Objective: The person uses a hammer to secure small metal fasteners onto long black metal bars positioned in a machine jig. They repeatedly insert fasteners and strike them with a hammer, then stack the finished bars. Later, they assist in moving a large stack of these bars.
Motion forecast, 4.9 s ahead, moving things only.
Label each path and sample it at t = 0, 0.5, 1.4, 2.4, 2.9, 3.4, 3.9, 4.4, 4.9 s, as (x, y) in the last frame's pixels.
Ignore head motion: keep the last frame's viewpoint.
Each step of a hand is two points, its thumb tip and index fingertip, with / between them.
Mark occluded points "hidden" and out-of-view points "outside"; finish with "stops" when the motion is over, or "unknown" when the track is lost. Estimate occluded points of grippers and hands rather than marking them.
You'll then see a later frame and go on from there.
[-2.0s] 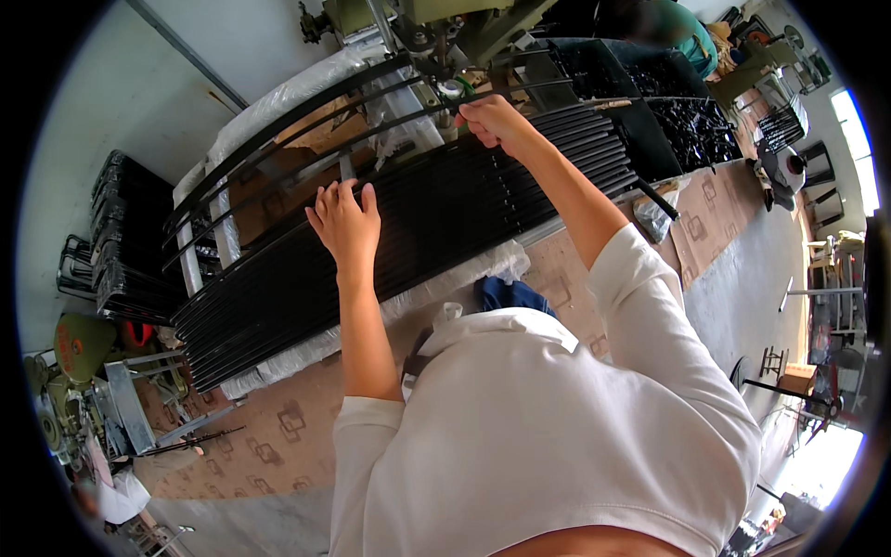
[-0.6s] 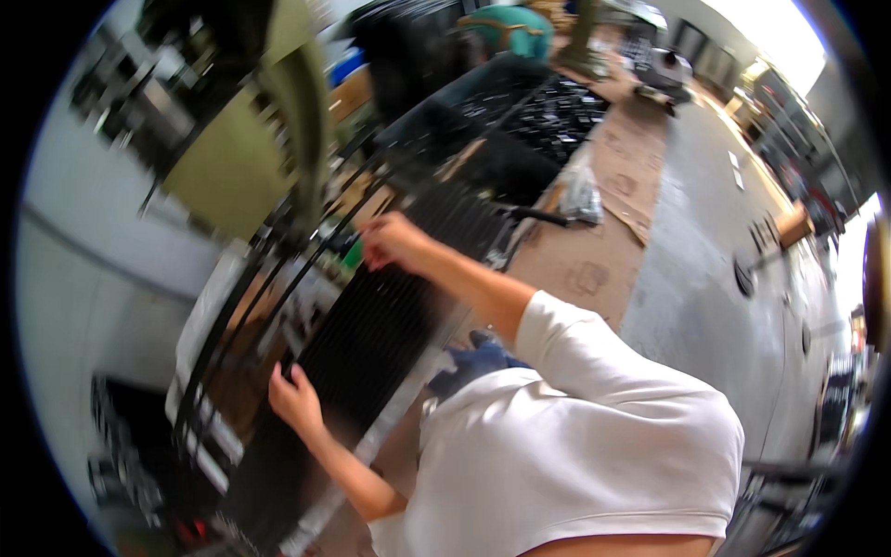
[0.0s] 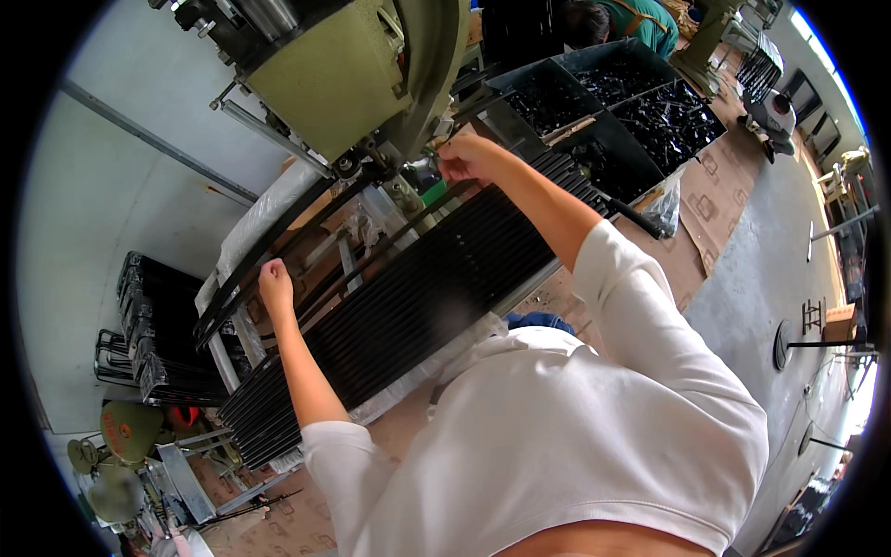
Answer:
long black metal bar: (397, 234) (397, 242) (369, 202) (371, 210) (369, 213) (393, 204) (425, 182) (412, 189) (413, 188)
left hand: (278, 259)/(277, 259) (337, 290)/(339, 287) (308, 248)/(310, 243) (318, 251)/(323, 243) (317, 249)/(322, 244) (368, 263)/(368, 248) (532, 158)/(534, 143) (504, 136)/(505, 127) (516, 135)/(513, 128)
right hand: (438, 153)/(438, 158) (462, 171)/(462, 171) (447, 148)/(449, 151) (453, 155)/(453, 155) (451, 160)/(453, 165) (562, 113)/(557, 112) (599, 203)/(597, 197) (527, 120)/(521, 125) (519, 131)/(512, 121)

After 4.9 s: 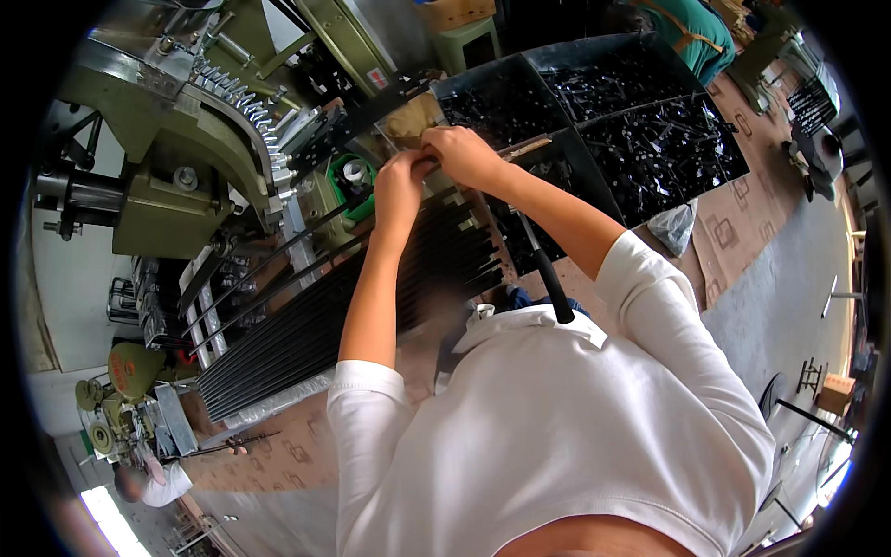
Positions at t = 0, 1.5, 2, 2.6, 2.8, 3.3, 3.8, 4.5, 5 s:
hammer with black grip and yellow-green tip: (540, 259) (503, 226) (539, 219) (551, 220) (514, 223) (558, 239) (538, 224) (556, 248) (556, 248)
long black metal bar: (309, 230) (306, 234) (302, 233) (301, 237) (302, 233) (314, 224) (305, 230) (327, 218) (318, 228)
left hand: (428, 166)/(424, 157) (440, 158)/(431, 158) (439, 159)/(429, 160) (430, 171)/(420, 170) (430, 170)/(419, 169) (438, 171)/(421, 156) (429, 171)/(410, 163) (416, 169)/(411, 166) (422, 182)/(421, 176)
right hand: (434, 160)/(428, 147) (497, 206)/(484, 197) (534, 189)/(528, 175) (546, 192)/(538, 177) (519, 203)/(508, 194) (549, 214)/(540, 206) (530, 195)/(516, 195) (611, 159)/(623, 150) (616, 149)/(622, 147)

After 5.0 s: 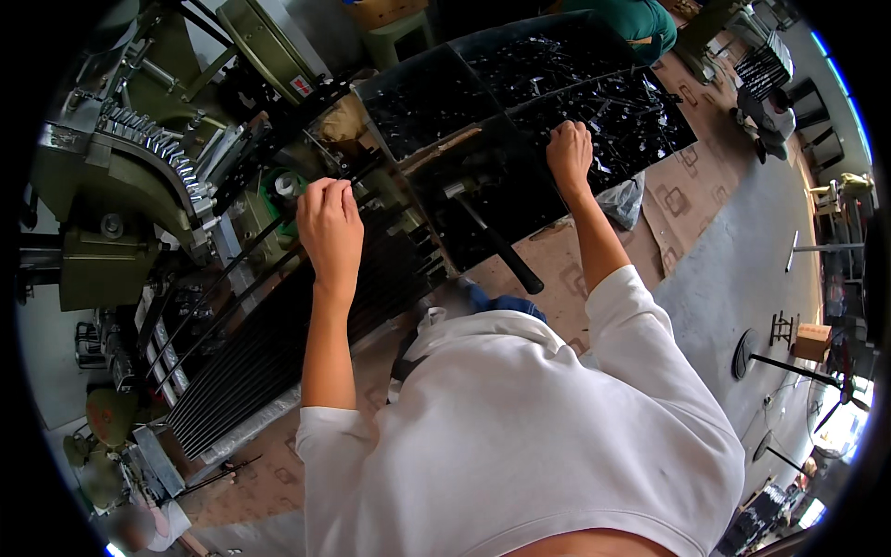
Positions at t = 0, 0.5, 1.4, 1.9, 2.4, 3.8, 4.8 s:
long black metal bar: (253, 245) (253, 245) (219, 278) (227, 266) (223, 273) (198, 261) hidden
long black metal bar: (271, 272) (271, 272) (271, 272) (271, 272) (271, 272) (244, 256) (233, 252)
small black metal bracket: hidden (430, 170) (259, 235) (266, 232) (259, 240) hidden hidden
left hand: (347, 189)/(346, 184) (418, 163)/(439, 156) (229, 320)/(216, 309) (227, 321)/(215, 308) (231, 325)/(218, 312) (198, 310)/(198, 303) (189, 306)/(190, 299)
right hand: (553, 130)/(559, 128) (458, 187)/(454, 192) (261, 233)/(273, 231) (273, 234)/(286, 235) (271, 241)/(280, 246) (275, 229)/(282, 218) (254, 234)/(260, 217)

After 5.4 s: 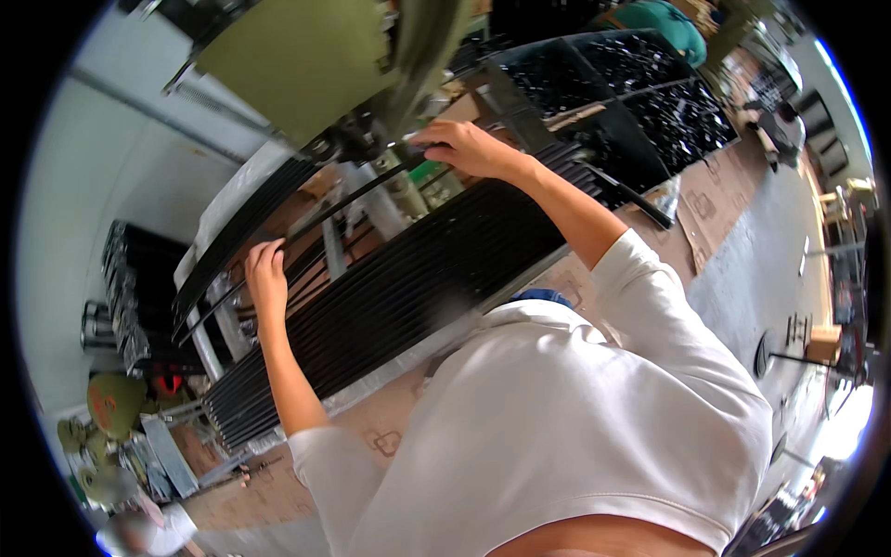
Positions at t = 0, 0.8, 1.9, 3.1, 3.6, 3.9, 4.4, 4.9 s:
hammer with black grip and yellow-green tip: (626, 194) (626, 194) (626, 194) (631, 191) (651, 156) (638, 160) (641, 152) (648, 150)
long black metal bar: (348, 198) (380, 180) (388, 178) (393, 172) (391, 173) (391, 174) (387, 175) (384, 177)
left hand: (278, 251)/(277, 239) (517, 120)/(511, 100) (525, 110)/(520, 105) (524, 111)/(516, 105) (524, 110)/(518, 105) (525, 110)/(518, 105) (529, 110)/(517, 110) (525, 112)/(514, 112)
right hand: (427, 153)/(416, 141) (603, 196)/(602, 191) (545, 95)/(535, 105) (602, 193)/(615, 193) (628, 152)/(610, 138) (606, 155)/(587, 143) (615, 148)/(599, 133) (625, 141)/(610, 130)

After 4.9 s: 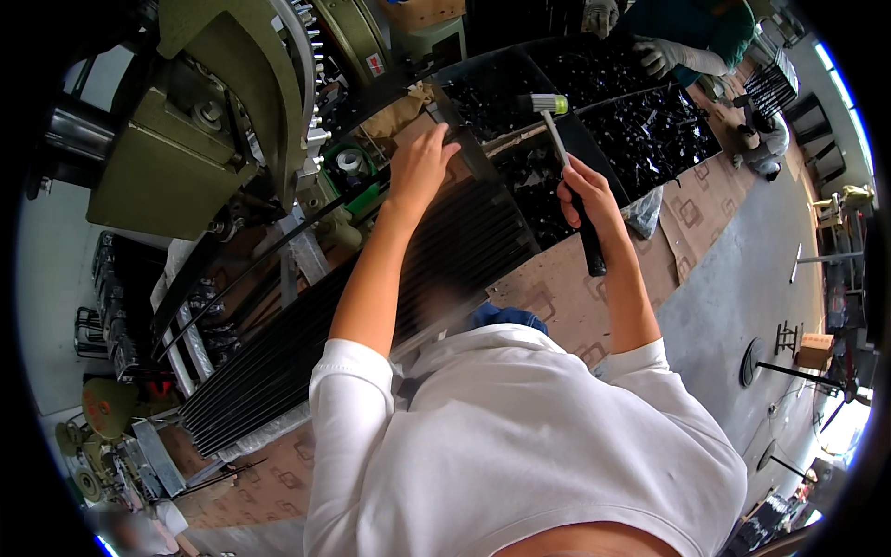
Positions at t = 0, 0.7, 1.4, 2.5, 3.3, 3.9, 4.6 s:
hammer with black grip and yellow-green tip: (574, 185) (532, 206) (564, 219) (565, 230) stops
small black metal bracket: hidden hidden hidden hidden (655, 97) (654, 120) (500, 174)
left hand: (452, 140)/(442, 141) (435, 150)/(429, 151) (461, 136)/(449, 123) (464, 152)/(470, 135) (573, 151)/(579, 136) (557, 167)/(564, 156) (494, 178)/(507, 176)
right hand: (561, 167)/(548, 153) (542, 182)/(531, 166) (546, 205)/(547, 218) (649, 160)/(645, 158) (662, 86)/(657, 82) (661, 112)/(662, 111) (520, 117)/(511, 124)

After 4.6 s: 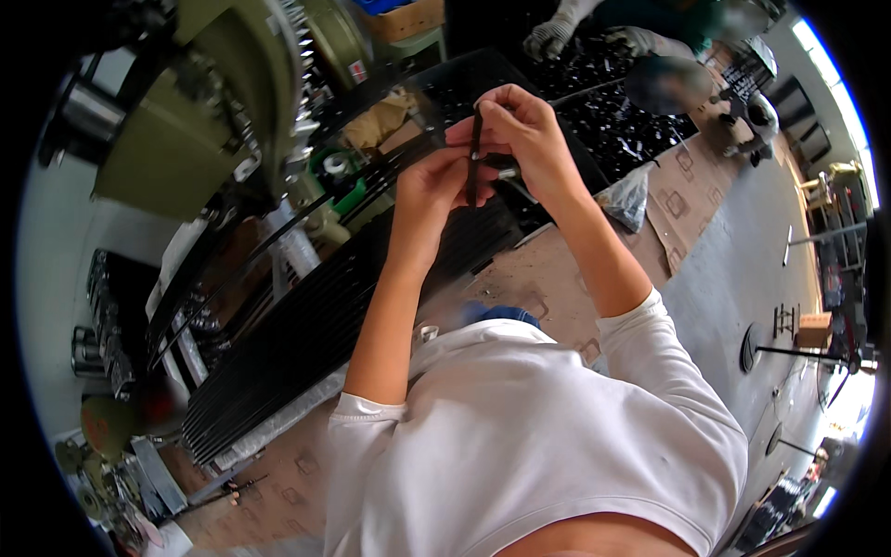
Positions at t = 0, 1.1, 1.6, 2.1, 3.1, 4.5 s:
long black metal bar: (283, 230) (274, 235) (275, 237) (265, 243) (254, 217) hidden
small black metal bracket: (475, 153) (315, 208) (325, 202) (325, 202) hidden hidden
left hand: (469, 157)/(482, 156) (289, 290)/(287, 286) (294, 293)/(290, 288) (293, 294)/(288, 290) (217, 253)/(227, 249) (230, 260)/(234, 264)
right hand: (488, 98)/(482, 106) (317, 215)/(322, 232) (346, 212)/(347, 223) (347, 202)/(346, 214) (364, 130)/(360, 139) (345, 161)/(352, 161)

